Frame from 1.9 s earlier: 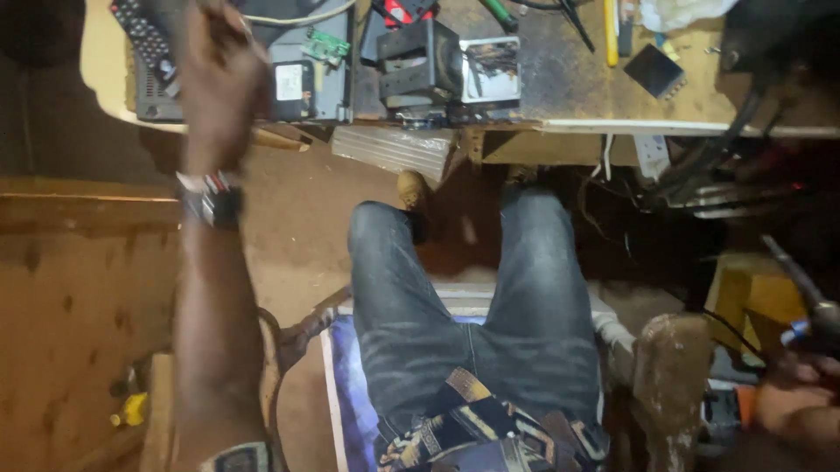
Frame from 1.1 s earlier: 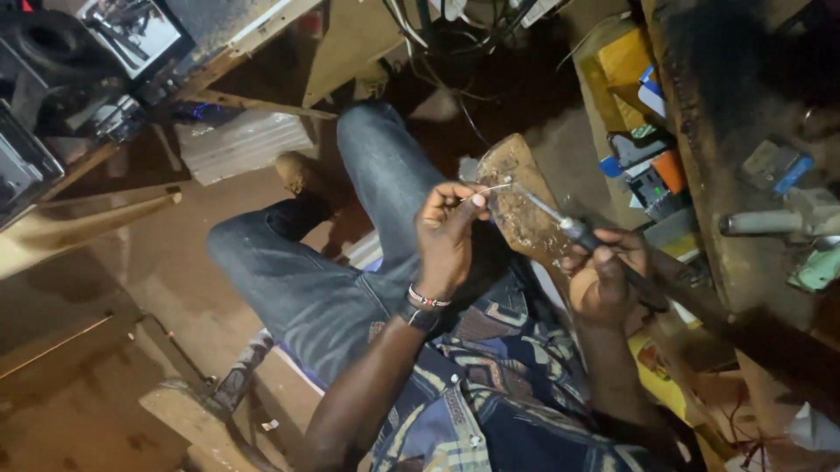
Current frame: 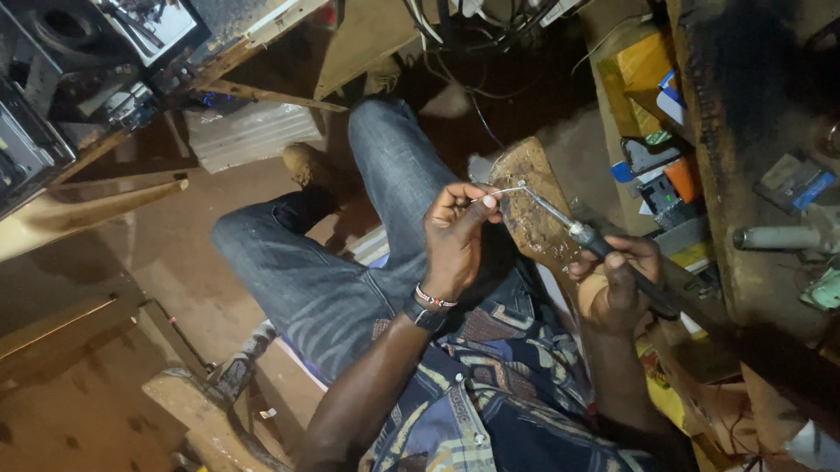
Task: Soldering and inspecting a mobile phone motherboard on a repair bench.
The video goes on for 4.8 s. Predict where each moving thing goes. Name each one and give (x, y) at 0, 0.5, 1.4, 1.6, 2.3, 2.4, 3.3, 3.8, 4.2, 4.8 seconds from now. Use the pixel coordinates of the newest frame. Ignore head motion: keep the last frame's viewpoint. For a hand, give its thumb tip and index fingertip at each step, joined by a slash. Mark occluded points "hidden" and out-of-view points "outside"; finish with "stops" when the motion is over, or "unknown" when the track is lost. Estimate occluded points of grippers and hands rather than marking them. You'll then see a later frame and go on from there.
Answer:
soldering iron: (593, 241) (593, 241) (590, 241) (588, 242) (585, 243) (583, 241) (583, 241) (596, 235) (623, 222) (587, 231)
short piece of solder wire: (504, 190) (503, 191) (501, 190) (501, 189) (502, 189) (500, 188) (498, 189) (446, 209) outside hidden
left hand: (491, 198)/(480, 193) (491, 198)/(480, 194) (490, 197)/(478, 194) (487, 199)/(476, 194) (489, 198)/(476, 194) (487, 197)/(475, 194) (483, 197)/(470, 194) (434, 221)/(422, 220) (1, 201)/outside outside
right hand: (612, 255)/(610, 241) (614, 256)/(612, 240) (600, 260)/(606, 246) (597, 262)/(605, 247) (596, 263)/(606, 250) (591, 263)/(603, 250) (593, 262)/(601, 247) (608, 255)/(610, 237) (655, 255)/(656, 239) (614, 258)/(623, 239)

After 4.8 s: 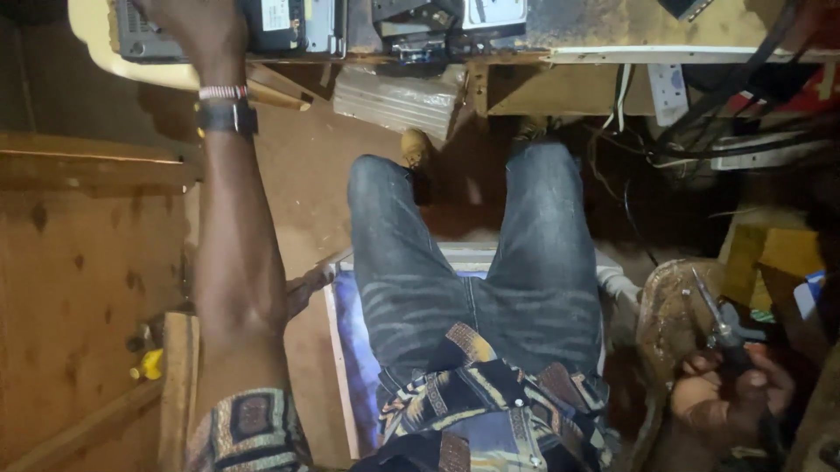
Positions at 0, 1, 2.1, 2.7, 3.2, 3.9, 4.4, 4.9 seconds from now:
soldering iron: (728, 341) (697, 361) (693, 350) stops
left hand: outside (701, 275)/(711, 273) (694, 275)/(697, 256) (694, 276)/(696, 257) (694, 274)/(697, 257) (694, 273)/(701, 261) (689, 274)/(697, 264) (696, 272)/(702, 262)
right hand: (751, 375)/(758, 364) (702, 384)/(715, 375) (691, 372)/(707, 364) stops

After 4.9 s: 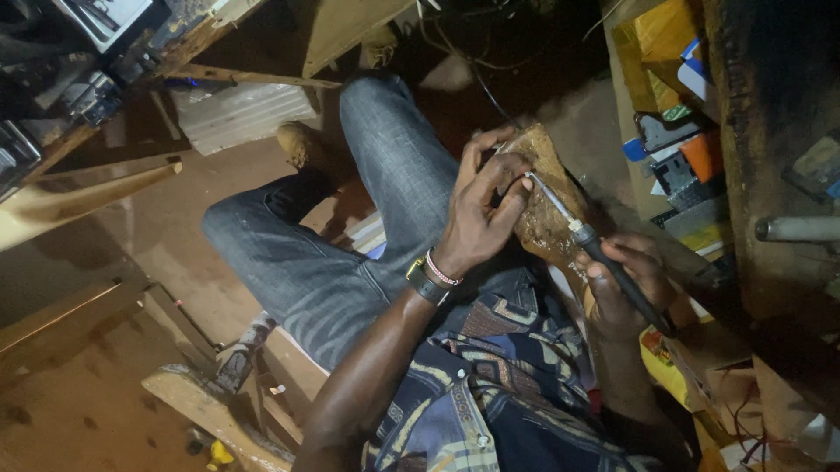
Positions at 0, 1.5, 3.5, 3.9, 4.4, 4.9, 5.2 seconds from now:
tiny silver connector: (528, 174) (526, 175) hidden hidden (319, 195) (120, 164) (104, 142)
left hand: (526, 178)/(526, 165) (525, 181)/(525, 167) (541, 196)/(534, 180) (513, 187)/(513, 181) (311, 188)/(311, 196) (117, 160)/(125, 165) (91, 146)/(104, 145)
right hand: (593, 265)/(607, 246) (592, 270)/(606, 251) outside (587, 25)/(591, 29) (418, 207)/(423, 196) (119, 165)/(119, 157) (115, 139)/(106, 134)

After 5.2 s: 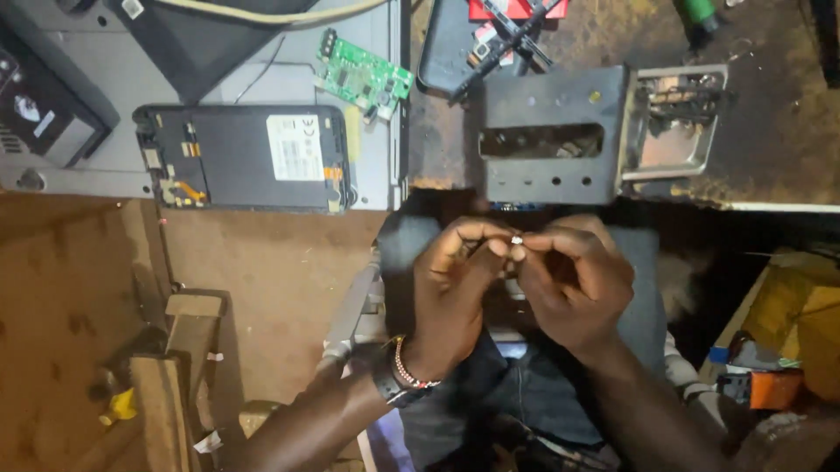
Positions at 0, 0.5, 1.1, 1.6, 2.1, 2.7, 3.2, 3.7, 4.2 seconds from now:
tiny silver connector: (517, 240) (514, 223) hidden hidden hidden hidden hidden hidden hidden
left hand: (510, 242)/(511, 240) (493, 226)/(491, 220) (496, 225)/(494, 217) (496, 221)/(497, 215) (499, 224)/(497, 216) (498, 227)/(492, 220) (798, 421)/(802, 378) outside outside
right hand: (525, 239)/(529, 237) (525, 225)/(524, 217) (518, 226)/(522, 220) (518, 228)/(526, 222) (521, 227)/(528, 222) (510, 231)/(526, 222) (781, 314)/(744, 301) outside outside

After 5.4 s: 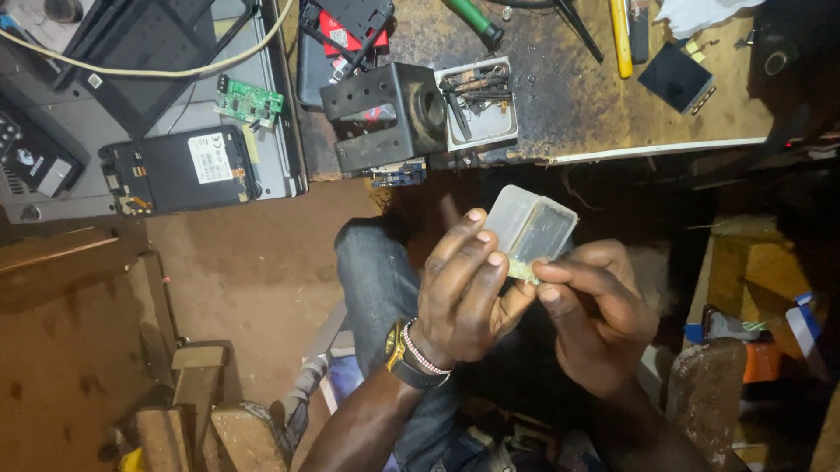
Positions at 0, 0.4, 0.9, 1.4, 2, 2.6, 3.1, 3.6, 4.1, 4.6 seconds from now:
tiny silver connector: (537, 279) (547, 280) (679, 253) (687, 220) (548, 262) (541, 267) (545, 270) (536, 276) hidden hidden
small clear plastic container: (529, 231) (532, 218) (659, 45) hidden hidden hidden hidden hidden hidden hidden
black metal soldering iron stand with tray: (413, 115) (413, 115) (413, 115) (413, 115) (413, 115) (413, 115) (413, 115) (413, 115) (413, 115) (396, 116)
left hand: (532, 277)/(497, 262) (542, 265)/(509, 243) (657, 82)/(627, 26) (651, 205)/(660, 210) (544, 265)/(543, 255) (540, 267)/(541, 265) (538, 269)/(544, 264) (537, 272)/(537, 261) (472, 257)/(473, 247) (383, 194)/(389, 183)
right hand: (546, 284)/(540, 269) (558, 284)/(553, 271) (672, 266)/(666, 242) (695, 234)/(687, 217) (557, 262)/(548, 245) (546, 264)/(544, 250) (555, 268)/(547, 258) (540, 267)/(539, 254) (478, 261)/(488, 225) (415, 155)/(374, 52)

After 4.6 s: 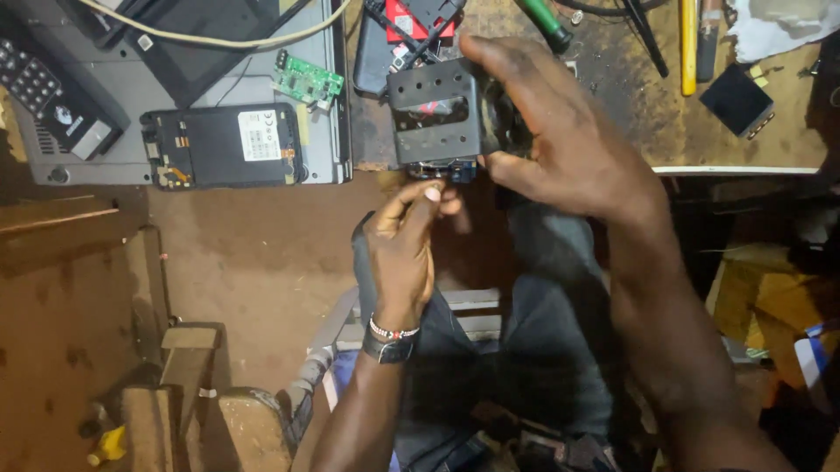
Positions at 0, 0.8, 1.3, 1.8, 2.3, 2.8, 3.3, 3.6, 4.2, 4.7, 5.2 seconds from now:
tiny silver connector: hidden hidden hidden (462, 219) (453, 218) (450, 220) (456, 228) (460, 232) (459, 228) (445, 171) (436, 170)
black metal soldering iron stand with tray: (462, 111) (758, 35) (718, 52) stops
left hand: (434, 189)/(439, 180) (444, 191)/(447, 179) (475, 230)/(484, 230) (459, 217)/(465, 221) (451, 219)/(458, 217) (446, 215)/(455, 217) (451, 223)/(458, 229) (455, 228)/(462, 236) (457, 223)/(464, 228) (418, 177)/(432, 179) (420, 168)/(438, 183)
right hand: (486, 153)/(464, 43) (730, 38)/(754, 51) (609, 163)/(609, 163) (463, 226)/(465, 213) (454, 217)/(459, 208) (461, 219)/(451, 214) (469, 223)/(457, 215) (467, 226)/(454, 218) (461, 226)/(456, 217) (448, 169)/(452, 166) (445, 173)/(445, 167)

